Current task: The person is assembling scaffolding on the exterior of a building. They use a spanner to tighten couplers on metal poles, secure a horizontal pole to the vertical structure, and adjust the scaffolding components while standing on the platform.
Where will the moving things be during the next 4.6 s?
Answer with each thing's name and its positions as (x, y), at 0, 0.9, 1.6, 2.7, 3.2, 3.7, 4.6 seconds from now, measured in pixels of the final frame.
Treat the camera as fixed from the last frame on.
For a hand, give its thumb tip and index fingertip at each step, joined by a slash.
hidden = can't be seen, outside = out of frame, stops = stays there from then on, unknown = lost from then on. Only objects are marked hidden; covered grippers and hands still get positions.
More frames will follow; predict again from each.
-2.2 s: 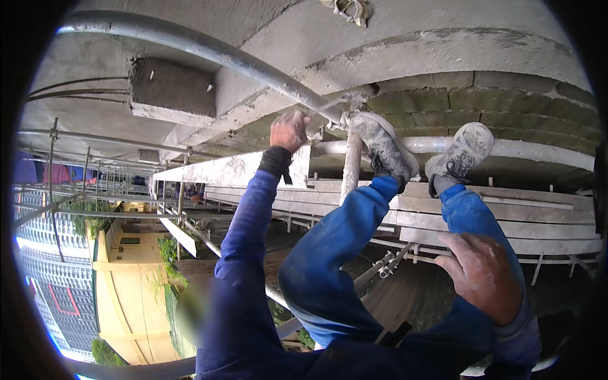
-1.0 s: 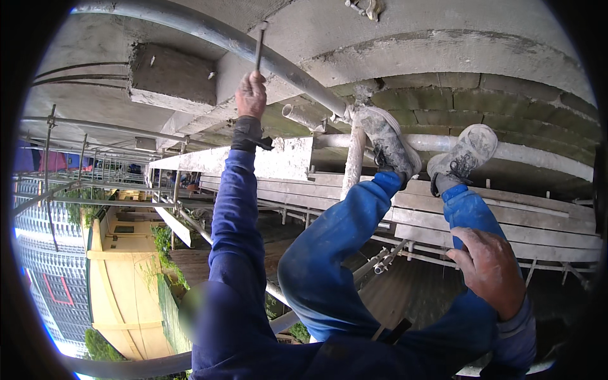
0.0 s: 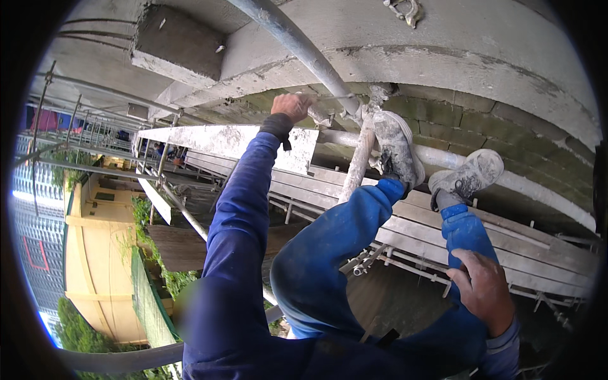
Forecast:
metal spanner: (312, 101) (355, 107) hidden hidden (329, 35) hidden hidden
left hand: (306, 96)/(297, 98) (349, 120)/(345, 121) outside outside unknown
right hand: (453, 276)/(459, 258) (414, 214)/(415, 210) (362, 93)/(364, 91) (341, 58)/(345, 58) (332, 32)/(328, 36) (363, 94)/(364, 92) (328, 113)/(338, 97)

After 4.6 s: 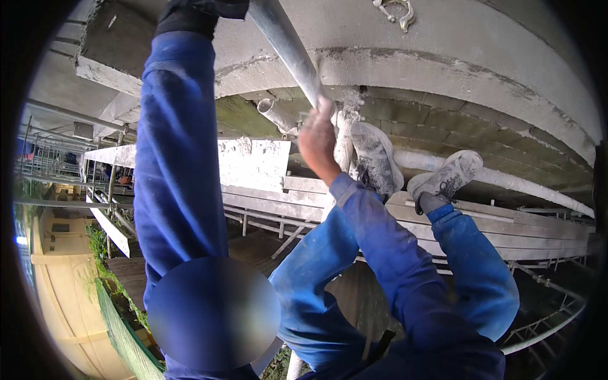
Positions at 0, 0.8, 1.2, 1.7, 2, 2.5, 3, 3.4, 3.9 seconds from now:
metal spanner: hidden hidden (325, 64) (349, 81) (367, 95) (292, 123) (297, 99) (295, 73) (293, 39)
right hand: (317, 118)/(329, 100) (347, 106)/(344, 105) (341, 89)/(339, 87) (358, 78)/(351, 81) (376, 98)/(369, 87) (338, 179)/(338, 142) (456, 219)/(456, 200) stops

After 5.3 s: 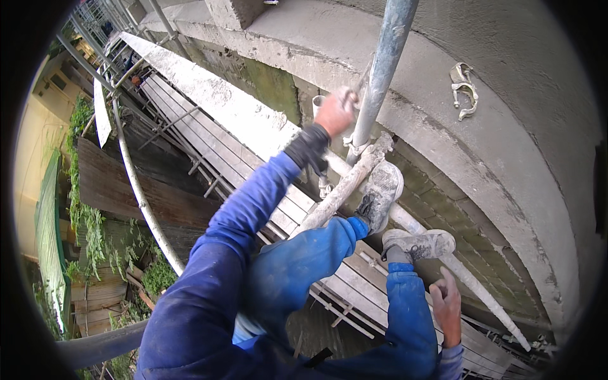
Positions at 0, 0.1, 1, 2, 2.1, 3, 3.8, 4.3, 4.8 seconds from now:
metal spanner: (362, 81) (344, 121) hidden (169, 282) (178, 306) (197, 310) (155, 310) (151, 319) (176, 310)
left hand: (350, 111)/(352, 105) (345, 129)/(344, 121) (347, 170)/(349, 163) (168, 333)/(176, 330) (144, 332)/(154, 327) unknown
right hand: (432, 289)/(441, 271) (428, 300)/(439, 280) (428, 285)/(432, 266) (180, 310)/(180, 289) (190, 324)/(189, 311) (209, 333)/(205, 314) (182, 343)/(170, 321) (171, 359)/(164, 335) (179, 348)/(179, 323)

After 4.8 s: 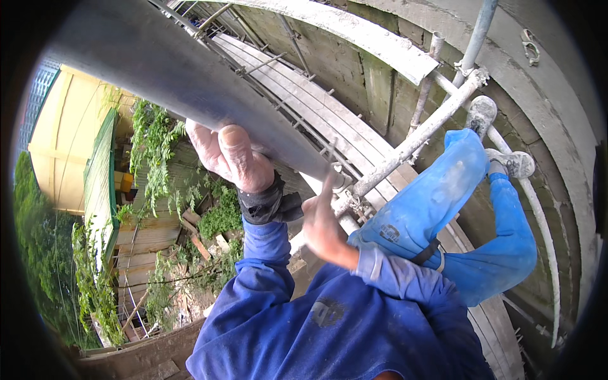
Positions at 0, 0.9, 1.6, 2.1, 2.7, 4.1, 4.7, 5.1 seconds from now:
metal spanner: (330, 161) (511, 104) hidden hidden hidden hidden hidden hidden
cement-crusted scaffold pole with couplers: (371, 180) (371, 180) (396, 161) (395, 162) (383, 179) (379, 189) (394, 169) (395, 164)
left hand: (220, 137)/(202, 88) (340, 203)/(328, 190) (315, 179)/(330, 189) (311, 183)/(328, 195) (329, 212)/(322, 198) (321, 234)/(311, 220) (326, 234)/(315, 225) (320, 237)/(309, 226)
right hand: (308, 219)/(328, 177) (494, 98)/(490, 96) (464, 106)/(454, 108) (466, 106)/(453, 106) (476, 101)/(466, 104) (464, 99)/(459, 99) (465, 88)/(462, 93) (464, 85)/(462, 88)

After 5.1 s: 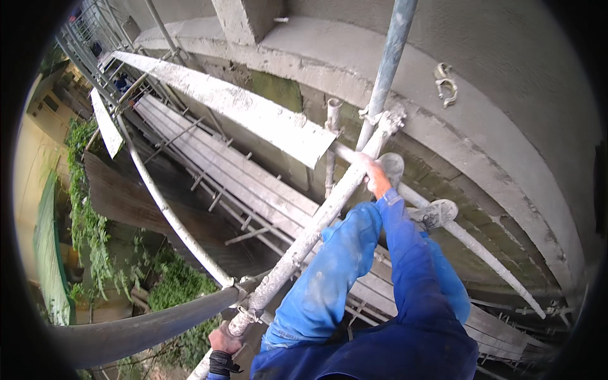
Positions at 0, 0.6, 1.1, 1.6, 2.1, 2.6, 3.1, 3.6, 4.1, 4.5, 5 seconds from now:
cement-crusted scaffold pole with couplers: (302, 245) (295, 239) (299, 244) (292, 252) (298, 240) (297, 241) (279, 270) (279, 276) (283, 259) (290, 229) (296, 212)
left hand: (244, 335)/(233, 327) (245, 330)/(230, 320) (251, 332)/(236, 322) (241, 326)/(234, 315) (246, 325)/(237, 312) (249, 323)/(238, 309) (241, 328)/(235, 311) (243, 331)/(236, 320) (226, 351)/(208, 335) (232, 335)/(215, 326) (237, 322)/(222, 312)
right hand: (358, 154)/(356, 158) (355, 151)/(350, 157) (355, 157)/(351, 162) (351, 156)/(347, 160) (349, 158)/(347, 163) (350, 157)/(348, 163) (346, 163)/(345, 165) (352, 164)/(349, 165) (347, 152)/(342, 154) (336, 159)/(331, 160) (340, 160)/(335, 160)

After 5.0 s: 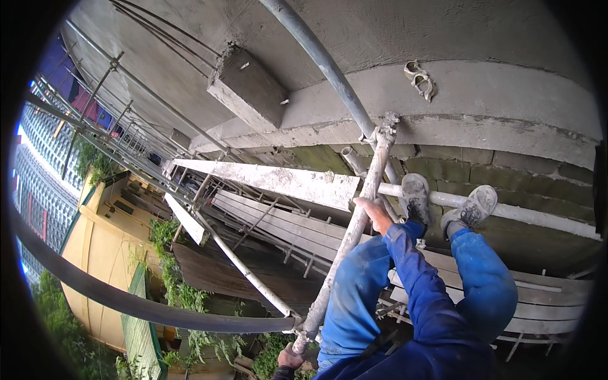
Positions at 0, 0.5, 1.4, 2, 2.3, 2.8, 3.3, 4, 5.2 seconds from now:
metal spanner: hidden hidden (374, 172) (372, 168) (371, 165) (379, 165) (394, 189) (365, 177) (389, 181)
cement-crusted scaffold pole with couplers: (342, 252) (333, 267) (352, 260) (357, 266) (357, 266) (351, 263) (351, 261) (331, 248) (349, 233)
left hand: (310, 353)/(298, 347) (290, 364)/(277, 359) (294, 366)/(280, 358) (289, 370)/(281, 360) (293, 370)/(281, 361) (294, 369)/(283, 355) (292, 369)/(279, 358) (291, 310)/(287, 306) (372, 206)/(359, 192)
right hand: (359, 199)/(360, 200) (358, 196)/(358, 198) (378, 188)/(372, 191) (388, 170)/(381, 168) (379, 172)/(371, 171) (388, 170)/(376, 171) (393, 190)/(390, 195) (376, 176)/(373, 173) (392, 187)/(388, 184)

